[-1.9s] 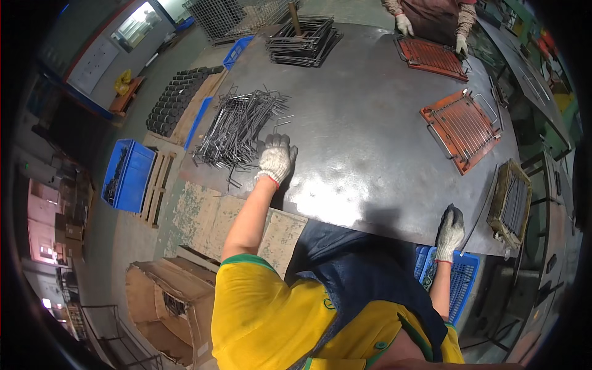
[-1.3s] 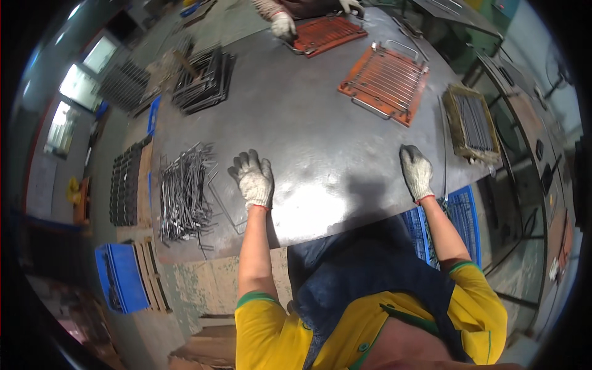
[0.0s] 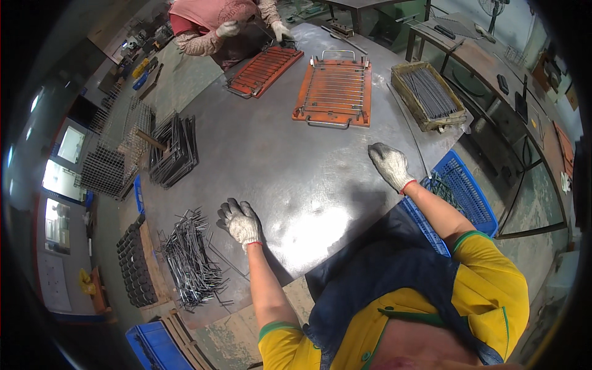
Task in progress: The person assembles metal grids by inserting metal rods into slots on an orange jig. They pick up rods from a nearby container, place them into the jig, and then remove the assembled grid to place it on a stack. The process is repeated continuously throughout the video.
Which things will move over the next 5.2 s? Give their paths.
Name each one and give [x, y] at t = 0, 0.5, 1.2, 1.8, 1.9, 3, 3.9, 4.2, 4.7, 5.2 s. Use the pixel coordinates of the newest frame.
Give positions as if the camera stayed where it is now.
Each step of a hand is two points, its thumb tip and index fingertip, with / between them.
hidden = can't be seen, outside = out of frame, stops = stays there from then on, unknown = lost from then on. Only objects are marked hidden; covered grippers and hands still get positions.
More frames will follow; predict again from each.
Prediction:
orange jig with wire handles: [265, 71] [265, 71] [265, 71] [265, 71] [265, 71] [265, 71] [256, 122] [285, 153] [309, 170] [307, 171]
long flat metal strip: [410, 129] [410, 129] [410, 129] [410, 129] [410, 129] [410, 129] [410, 129] [410, 129] [414, 143] [373, 134]
left hand: [243, 204]/[234, 202] [243, 205]/[233, 202] [243, 205]/[233, 203] [242, 204]/[232, 203] [242, 204]/[232, 203] [240, 200]/[233, 199] [253, 156]/[245, 158] [271, 200]/[255, 199] [279, 218]/[262, 207] [291, 216]/[291, 203]
right hand: [373, 154]/[373, 151] [373, 154]/[372, 150] [373, 156]/[371, 151] [371, 157]/[370, 151] [371, 157]/[370, 151] [369, 159]/[367, 152] [371, 157]/[368, 150] [395, 152]/[394, 146] [426, 174]/[430, 159] [382, 210]/[376, 210]

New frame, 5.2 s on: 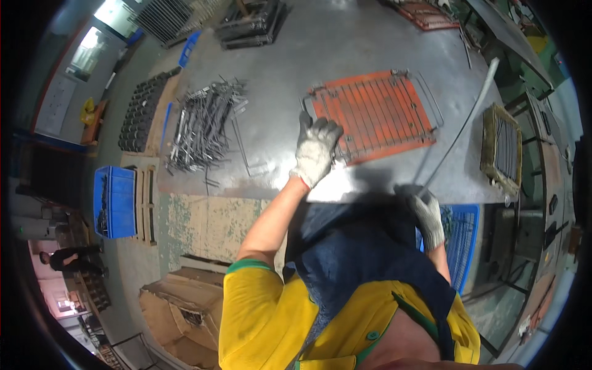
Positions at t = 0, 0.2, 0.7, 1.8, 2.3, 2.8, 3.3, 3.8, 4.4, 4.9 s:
orange jig with wire handles: [372, 116] [369, 117] [367, 127] stops
long flat metal strip: [460, 129] [455, 147] [435, 134] [371, 71] [467, 65] [466, 106] [462, 136] stops
bunch of straight metal rods: hidden hidden hidden hidden hidden hidden hidden hidden [494, 137] [508, 135]
left hand: [330, 142]/[338, 131] [330, 140]/[337, 130] [331, 140]/[338, 129] [324, 158]/[336, 145] [335, 146]/[335, 134] [311, 146]/[301, 126] [295, 139]/[286, 120] [296, 142]/[289, 121] [280, 149]/[273, 128] [287, 147]/[276, 128]
right hand: [411, 198]/[405, 194] [398, 161]/[387, 157] [366, 139]/[358, 133] [333, 80]/[327, 80] [444, 95]/[441, 87] [468, 148]/[470, 147] [500, 136]/[503, 147] [499, 145]/[498, 148] [492, 138]/[493, 139] [503, 136]/[500, 143]

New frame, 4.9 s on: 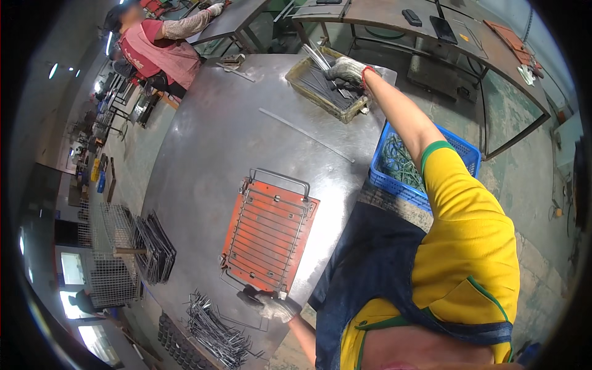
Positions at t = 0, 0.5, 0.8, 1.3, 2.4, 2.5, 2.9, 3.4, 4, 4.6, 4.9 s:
bunch of straight metal rods: [327, 69] [330, 54] [338, 59] [264, 224] [294, 258] [302, 262] [302, 256] [273, 230] [264, 214] [266, 222] [278, 225]
left hand: [256, 295]/[239, 294] [256, 292]/[239, 294] [248, 297]/[234, 300] [266, 231]/[270, 216] [305, 257]/[300, 244] [316, 258]/[311, 245] [308, 254]/[307, 245] [260, 217]/[269, 212] [265, 214]/[260, 217] [269, 211]/[260, 203] [276, 204]/[260, 198]
right hand: [326, 76]/[333, 82] [326, 64]/[334, 66] [322, 58]/[328, 62] [302, 232]/[300, 232] [315, 250]/[305, 257] [317, 254]/[306, 258] [317, 253]/[314, 250] [290, 236]/[290, 244] [293, 233]/[288, 232] [301, 231]/[290, 229] [281, 169]/[280, 154]

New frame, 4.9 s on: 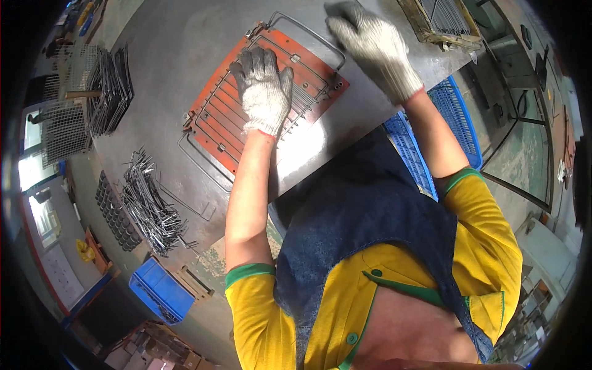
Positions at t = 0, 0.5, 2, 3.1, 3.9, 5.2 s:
bunch of straight metal rods: [282, 94] [268, 94] [253, 114] [257, 109] stops
U-shaped bent metal wire: [183, 203] [183, 203] [183, 203] [183, 203] [183, 203] [203, 181]
left hand: [288, 69]/[271, 53] [273, 103]/[262, 78] [239, 140]/[224, 117] [235, 79]/[219, 63] [269, 79]/[262, 71] [218, 190]/[207, 191]
right hand: [328, 32]/[334, 16] [323, 62]/[314, 44] [323, 43]/[320, 38] [330, 51]/[326, 46] [321, 58]/[306, 43] [338, 80]/[324, 71]

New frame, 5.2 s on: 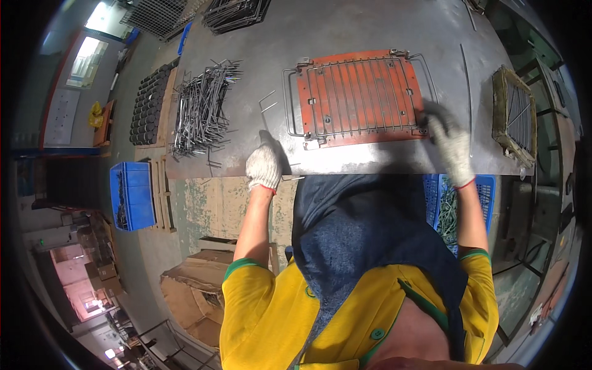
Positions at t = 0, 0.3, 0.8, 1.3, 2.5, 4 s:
U-shaped bent metal wire: [265, 125] [262, 122] [271, 138] [302, 152] [408, 100] [402, 84]
U-shaped bent metal wire: [267, 128] [267, 128] [267, 128] [267, 128] [267, 128] [262, 143]
left hand: [275, 140]/[262, 134] [275, 131]/[261, 127] [272, 137]/[267, 142] [280, 126]/[284, 127] [404, 94]/[399, 80] [267, 157]/[254, 150]
right hand: [430, 121]/[426, 108] [371, 160]/[366, 147] [357, 180]/[352, 167] [344, 172]/[335, 160] [415, 118]/[411, 117] [428, 109]/[427, 98]

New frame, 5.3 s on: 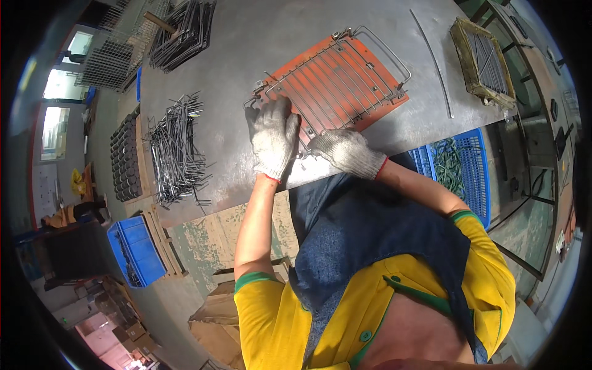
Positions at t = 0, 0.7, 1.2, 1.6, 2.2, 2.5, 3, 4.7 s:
orange jig with wire handles: [331, 91] [331, 91] [338, 85] [342, 88] outside outside stops
orange jig with notched corners: [260, 14] [260, 14] [260, 14] [260, 14] [260, 14] [260, 14] [252, 19] [346, 99]
long flat metal strip: [436, 62] [436, 62] [436, 62] [436, 62] [441, 65] [442, 61] [440, 61] [423, 79]
bunch of straight metal rods: [331, 91] [331, 91] [339, 84] [344, 86] outside outside outside hidden
left hand: [296, 115]/[289, 100] [299, 119]/[291, 108] [289, 119]/[276, 107] [268, 139]/[279, 149] [347, 56]/[355, 61] [314, 29]/[315, 29] [243, 51]/[254, 46] [253, 122]/[264, 131]
right hand: [318, 154]/[313, 146] [311, 158]/[310, 142] [320, 145]/[314, 139] [436, 80]/[446, 68] [443, 105]/[449, 95] [445, 107]/[451, 96] [443, 103]/[448, 94] [472, 52]/[472, 51]

